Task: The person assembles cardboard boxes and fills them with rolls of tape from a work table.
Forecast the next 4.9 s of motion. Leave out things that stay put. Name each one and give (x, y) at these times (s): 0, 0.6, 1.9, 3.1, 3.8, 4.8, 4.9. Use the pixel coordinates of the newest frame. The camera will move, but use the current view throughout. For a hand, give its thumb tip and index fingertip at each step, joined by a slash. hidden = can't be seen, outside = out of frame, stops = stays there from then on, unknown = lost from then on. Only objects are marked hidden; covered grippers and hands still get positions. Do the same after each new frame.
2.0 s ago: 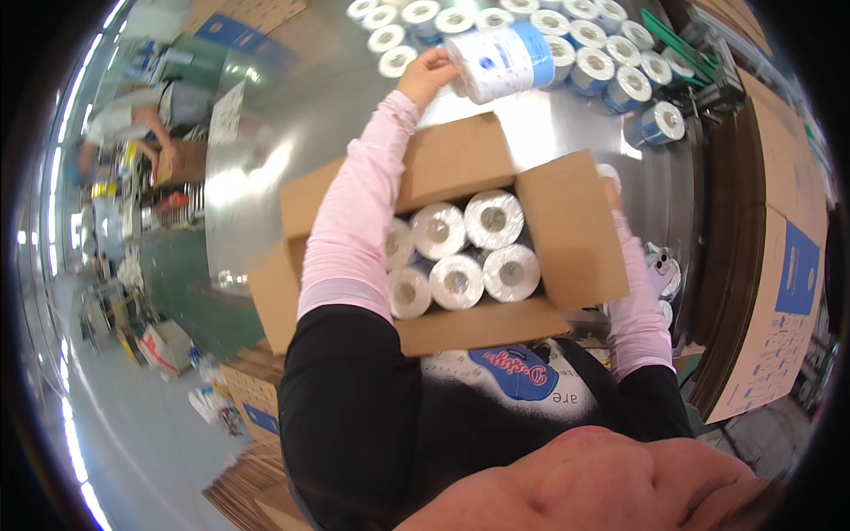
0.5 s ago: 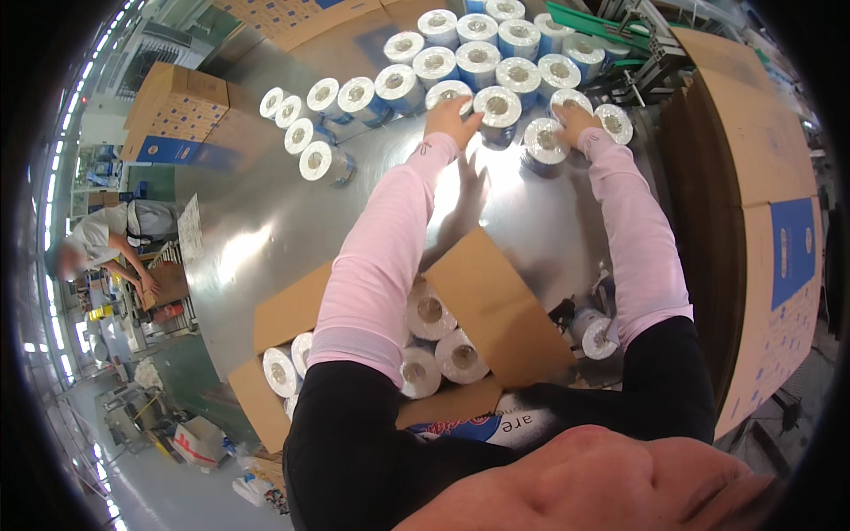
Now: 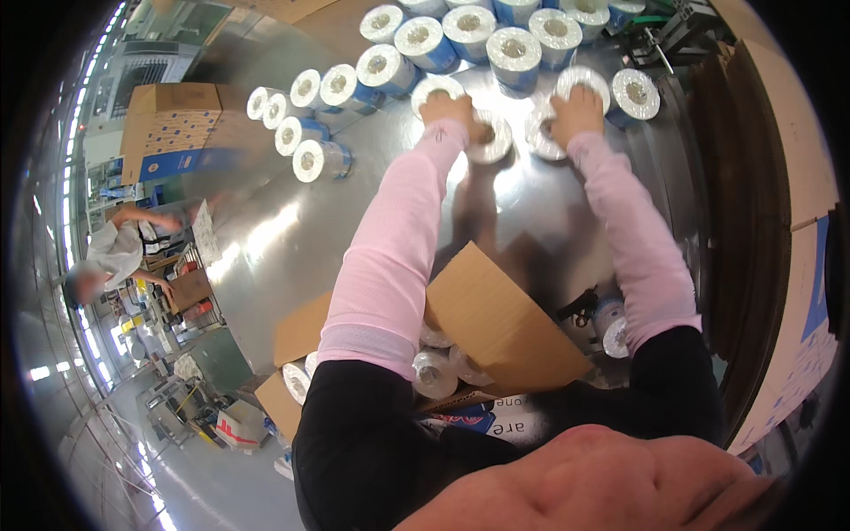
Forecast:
brown cardboard box with blue print: (438, 345) (438, 345) (404, 353) (252, 364) (191, 337) stops
brown cardboard box with blue print: (797, 239) (797, 239) (797, 239) (797, 239) (797, 239) (613, 170) (285, 233)
pair of blue-wrapped white rolls: (462, 119) (339, 440) (405, 388) hidden hidden hidden hidden
pair of blue-wrapped white rolls: (564, 114) (537, 166) hidden hidden hidden hidden hidden
left hand: (484, 128)/(464, 104) (354, 400)/(345, 372) (370, 403)/(338, 379) (271, 364)/(245, 344) (408, 345)/(403, 331) (382, 334)/(375, 318) (354, 322)/(338, 302)
right hand: (547, 123)/(554, 105) (565, 217)/(542, 179) (414, 300)/(412, 278) (380, 398)/(372, 384) (685, 370)/(717, 360) outside outside

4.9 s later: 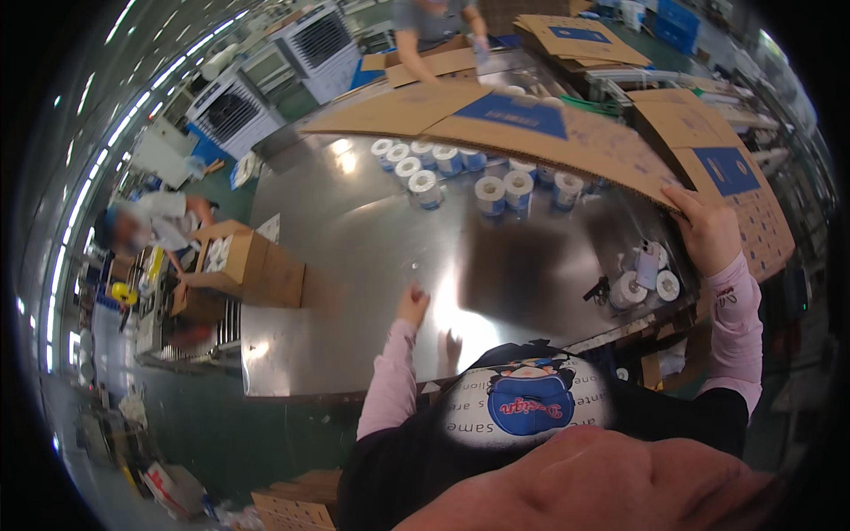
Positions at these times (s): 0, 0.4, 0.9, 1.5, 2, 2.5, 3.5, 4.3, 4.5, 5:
brown cardboard box with blue print: (505, 129) (457, 284) (439, 312) (474, 275) (479, 286) (529, 248) (383, 312) (485, 291) (480, 287) (486, 293)
left hand: (434, 295)/(421, 281) (335, 242)/(315, 236) (273, 278)/(245, 282) (420, 359)/(414, 335) (391, 284)/(341, 268) (422, 328)/(430, 317) (291, 296)/(279, 304) (376, 288)/(376, 274) (391, 257)/(382, 256) (422, 262)/(398, 236)
right hand: (682, 216)/(676, 191) (578, 222)/(560, 199) (555, 318)/(544, 304) (517, 299)/(517, 291) (551, 277)/(541, 226) (641, 215)/(632, 214) (487, 272)/(473, 261) (566, 223)/(562, 201) (541, 207)/(547, 198) (517, 252)/(514, 211)

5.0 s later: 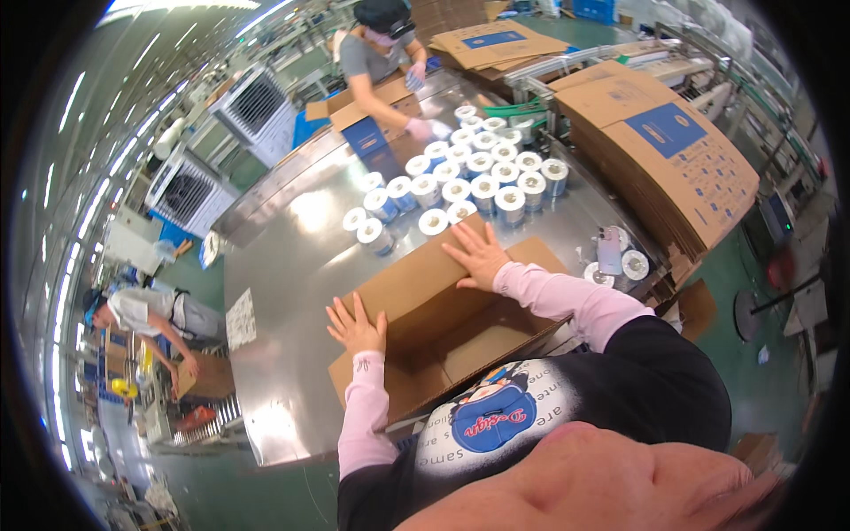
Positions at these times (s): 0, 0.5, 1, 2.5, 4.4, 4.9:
brown cardboard box with blue print: (445, 325) (442, 335) (452, 335) (467, 322) stops
pair of blue-wrapped white rolls: hidden hidden (442, 231) (447, 224) (484, 333) (484, 333)
pair of blue-wrapped white rolls: hidden hidden (524, 213) (524, 221) (511, 299) (511, 299)
pair of blue-wrapped white rolls: hidden hidden hidden (467, 208) (464, 207) (434, 196)
pair of blue-wrapped white rolls: hidden hidden hidden (553, 184) (552, 194) (541, 224)
left hand: (376, 311)/(347, 293) (402, 323)/(377, 328) (411, 322)/(398, 306) (462, 230)/(445, 232) (477, 217)/(461, 206) (421, 217)/(419, 210)
right hand: (463, 279)/(448, 240) (466, 284)/(473, 267) (469, 282)/(467, 256) (523, 225)/(512, 218) (546, 204)/(548, 193) (543, 224)/(543, 218)

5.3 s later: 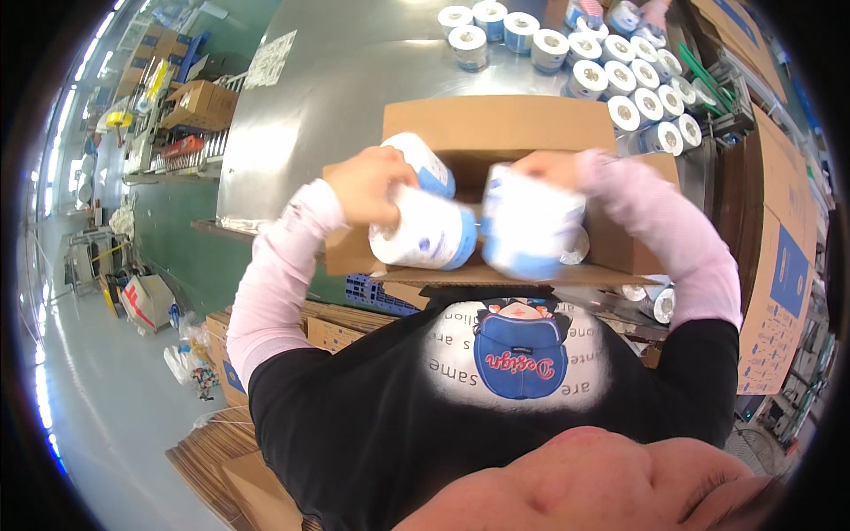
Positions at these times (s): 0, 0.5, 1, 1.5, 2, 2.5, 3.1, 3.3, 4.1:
pair of blue-wrapped white rolls: (420, 206) (416, 227) (423, 222) (431, 216) (440, 210) hidden hidden hidden hidden
pair of blue-wrapped white rolls: (529, 219) (465, 225) (465, 225) (465, 225) (465, 225) hidden hidden hidden hidden
pair of blue-wrapped white rolls: hidden (590, 98) (590, 98) (574, 108) (524, 51) (393, 211) (385, 210) stops
pair of blue-wrapped white rolls: hidden (673, 132) (673, 132) (664, 146) (644, 185) (454, 206) (439, 227) stops
pair of blue-wrapped white rolls: hidden hidden hidden hidden hidden hidden (574, 71) (568, 70) (558, 92)
pair of blue-wrapped white rolls: hidden hidden hidden hidden hidden hidden (640, 113) (636, 114) (607, 201)
left hand: (394, 217)/(412, 189) (433, 223)/(450, 209) (590, 116)/(575, 97) (582, 114)/(571, 103) (515, 60)/(520, 51) (390, 224)/(405, 213) (551, 101)/(552, 88) (583, 88)/(572, 69) (563, 102)/(553, 88)
right hand: (527, 188)/(513, 184) (515, 196)/(499, 173) (643, 150)/(648, 137) (654, 145)/(661, 138) (649, 187)/(648, 184) (454, 225)/(438, 203) (601, 159)/(604, 148) (630, 130)/(635, 118) (576, 217)/(579, 207)

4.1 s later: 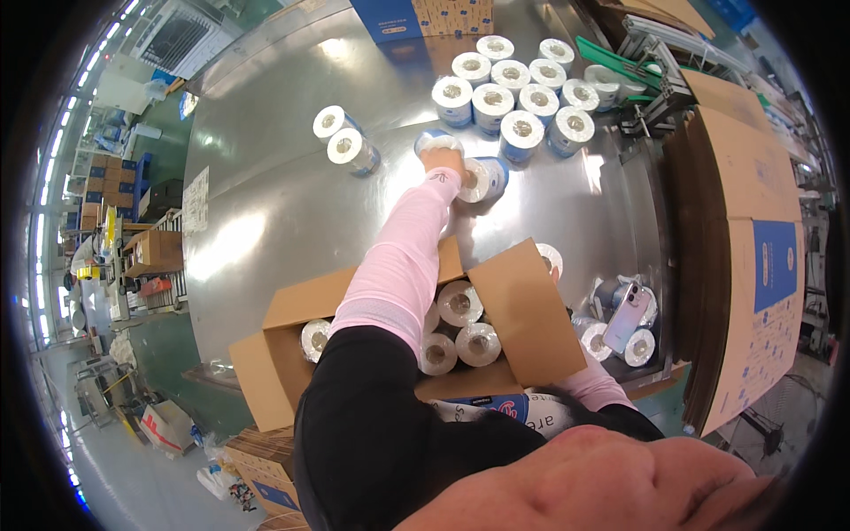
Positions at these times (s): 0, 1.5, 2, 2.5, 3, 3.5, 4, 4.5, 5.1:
pair of blue-wrapped white rolls: (460, 165) (430, 353) (415, 340) stops
pair of blue-wrapped white rolls: (547, 263) (511, 309) (461, 335) (458, 321) stops
pair of blue-wrapped white rolls: hidden hidden (486, 162) (482, 137) (455, 144) (440, 192) (294, 218) (283, 418) (299, 417)
pair of blue-wrapped white rolls: hidden hidden (554, 183) (555, 150) (512, 182) (549, 269) (590, 184) (341, 385) (350, 376)
left hand: (467, 174)/(454, 159) (406, 364)/(412, 342) (371, 274)/(373, 251) (500, 153)/(477, 128) (470, 144)/(461, 131) (443, 216)/(450, 192) (289, 230)/(289, 209) (316, 397)/(318, 375) (406, 174)/(389, 156)
right hand: (521, 287)/(522, 274) (530, 313)/(499, 286) (469, 360)/(467, 352) (561, 166)/(550, 147) (506, 196)/(502, 181) (517, 286)/(523, 279) (547, 208)/(540, 186) (356, 392)/(327, 375) (517, 214)/(518, 187)

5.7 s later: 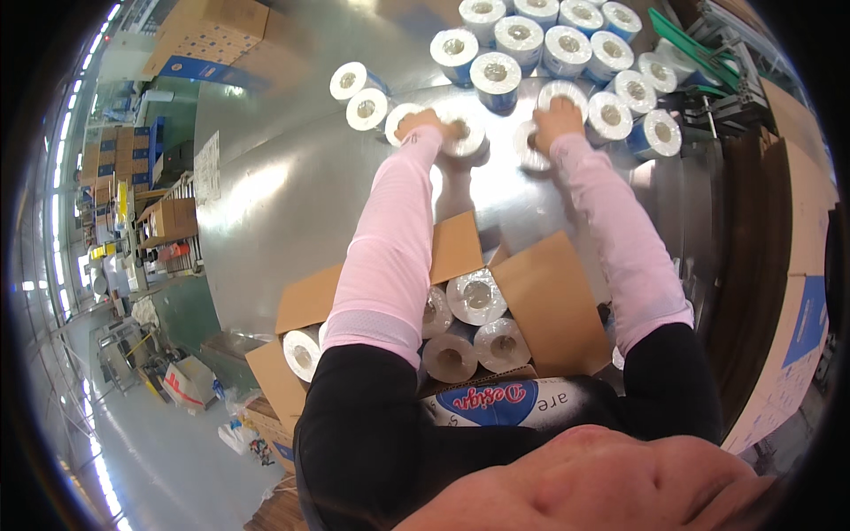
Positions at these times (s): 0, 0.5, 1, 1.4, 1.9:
brown cardboard box with blue print: (432, 332) (432, 332) (432, 332) (422, 313) (434, 313)
pair of blue-wrapped white rolls: (436, 131) (407, 235) (403, 423) (412, 445) (412, 445)
pair of blue-wrapped white rolls: (550, 125) (611, 182) (489, 331) (526, 333) hidden
left hand: (463, 130)/(432, 123) (373, 211)/(388, 179) (403, 382)/(417, 359) (278, 350)/(262, 337) (383, 375)/(343, 336)
right hand: (536, 138)/(538, 120) (619, 200)/(617, 194) (493, 362)/(479, 353) (625, 330)/(631, 311) (473, 240)/(478, 219)

